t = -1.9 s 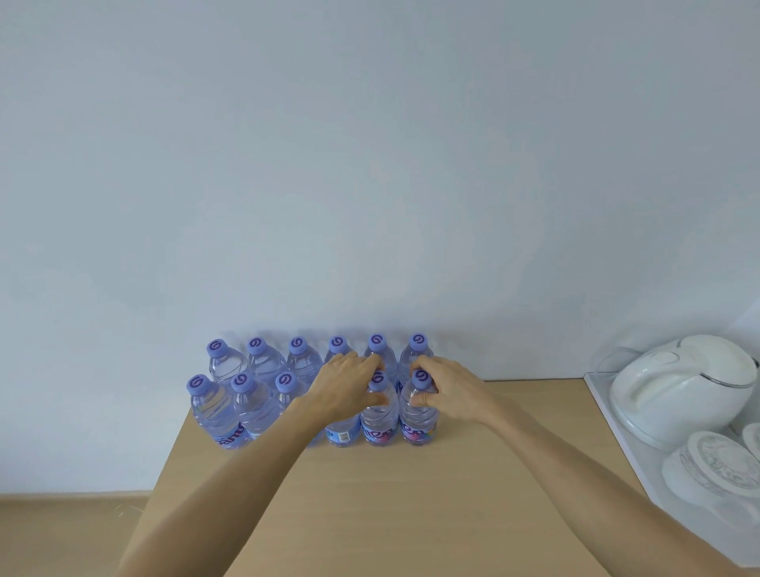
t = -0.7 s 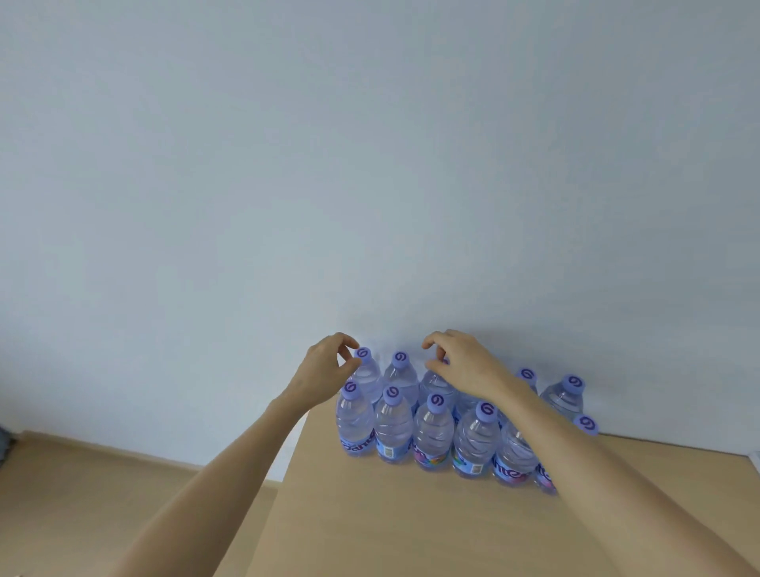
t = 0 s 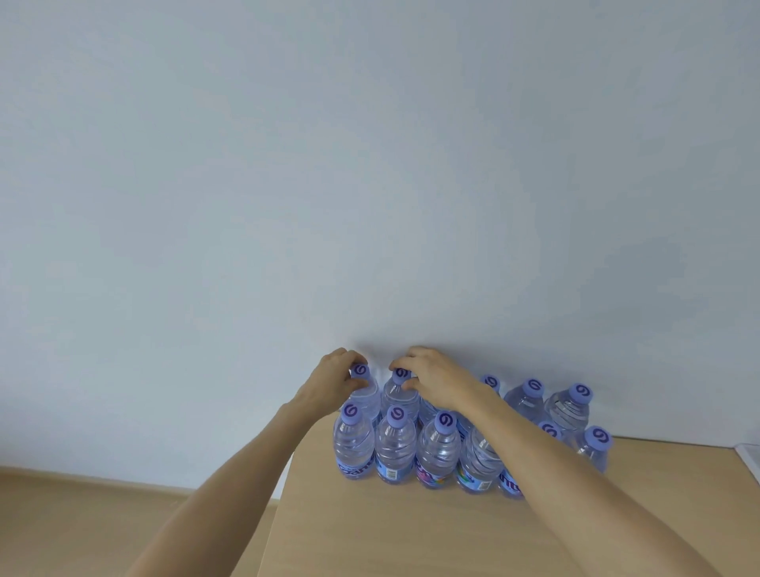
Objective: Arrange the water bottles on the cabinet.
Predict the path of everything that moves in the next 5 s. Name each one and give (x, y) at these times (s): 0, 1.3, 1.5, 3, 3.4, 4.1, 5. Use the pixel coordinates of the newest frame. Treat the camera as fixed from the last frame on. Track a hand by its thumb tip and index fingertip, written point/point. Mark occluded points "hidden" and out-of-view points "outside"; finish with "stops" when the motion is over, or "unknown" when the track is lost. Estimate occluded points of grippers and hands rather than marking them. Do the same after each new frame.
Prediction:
water bottle with purple cap: (488, 388) (488, 388) (488, 388) (485, 404) (486, 404) (485, 398) (485, 398)
left hand: (362, 380)/(363, 365) (366, 384)/(358, 367) (368, 385)/(359, 364) (453, 392)/(445, 371) (453, 392)/(445, 369) (485, 393)/(478, 362) (550, 394)/(522, 379)
right hand: (403, 381)/(390, 362) (397, 384)/(405, 366) (404, 388)/(406, 359) (483, 392)/(500, 387) (485, 396)/(489, 374) (516, 395)/(513, 366) (569, 404)/(562, 378)

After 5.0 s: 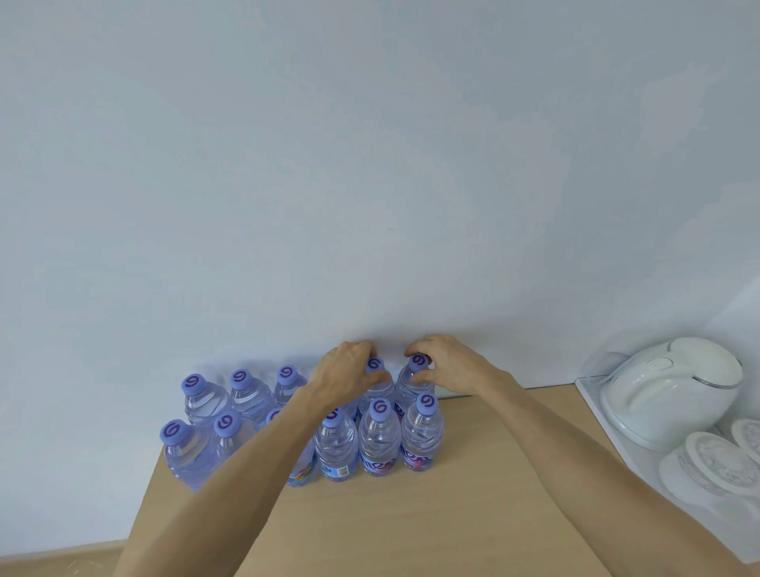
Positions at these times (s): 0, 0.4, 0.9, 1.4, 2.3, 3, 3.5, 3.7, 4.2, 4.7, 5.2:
water bottle with purple cap: (190, 456) (190, 456) (190, 456) (190, 456) (181, 471) (173, 474) (174, 474) (173, 476) (172, 478) (177, 467) (177, 467)
water bottle with purple cap: (235, 438) (235, 438) (235, 438) (235, 438) (236, 460) (231, 461) (237, 459) (237, 458) (240, 457) (245, 463) (245, 463)
left hand: (389, 370)/(367, 359) (385, 378)/(365, 356) (385, 380)/(371, 356) (376, 369)/(366, 345) (182, 443)/(165, 436) (174, 443)/(171, 428) (174, 444)/(170, 426) (175, 445)/(170, 427) (175, 447)/(171, 429) (201, 443)/(203, 401) (273, 427)/(286, 409)
right hand: (410, 376)/(406, 351) (409, 374)/(409, 353) (407, 377)/(414, 355) (403, 377)/(409, 347) (220, 438)/(212, 413) (214, 445)/(218, 418) (211, 441)/(231, 414) (219, 439)/(228, 417) (213, 441)/(234, 417) (248, 438)/(262, 397) (321, 433)/(320, 403)

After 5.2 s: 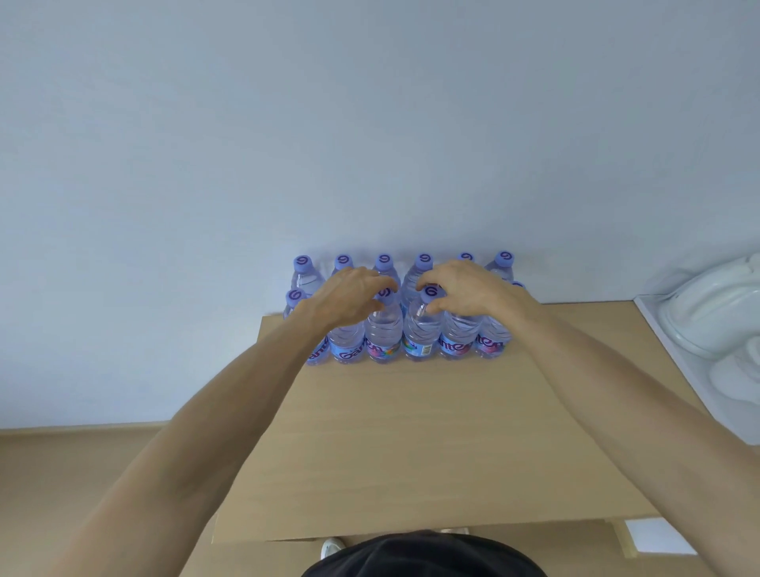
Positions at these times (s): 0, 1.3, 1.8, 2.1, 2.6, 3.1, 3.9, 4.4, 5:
water bottle with purple cap: (458, 332) (458, 332) (458, 332) (458, 332) (458, 332) (468, 324) (477, 326) (471, 326) (478, 324)
left hand: (382, 299)/(390, 287) (399, 305)/(372, 290) (385, 303)/(387, 287) (389, 304)/(387, 285) (390, 305)/(386, 284) (438, 306)/(421, 285) (431, 303)/(427, 288) stops
right hand: (424, 307)/(419, 285) (425, 309)/(421, 287) (425, 308)/(421, 286) (425, 309)/(420, 286) (426, 309)/(426, 290) (463, 315)/(452, 290) (471, 305)/(489, 294) (470, 302)/(485, 294) (470, 304)/(491, 293)

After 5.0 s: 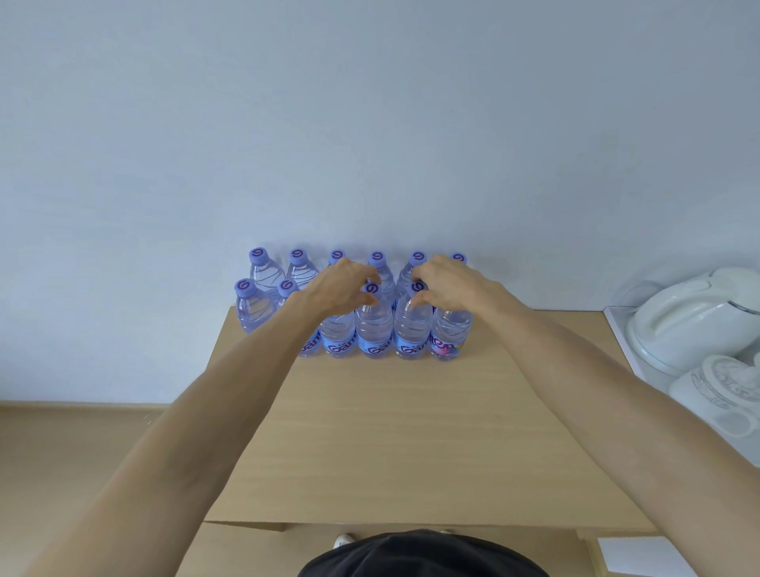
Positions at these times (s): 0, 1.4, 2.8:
left hand: (375, 301)/(375, 282) (423, 296)/(416, 278) (422, 294)/(417, 277)
right hand: (413, 302)/(430, 292) (451, 301)/(481, 298) (452, 302)/(475, 299)

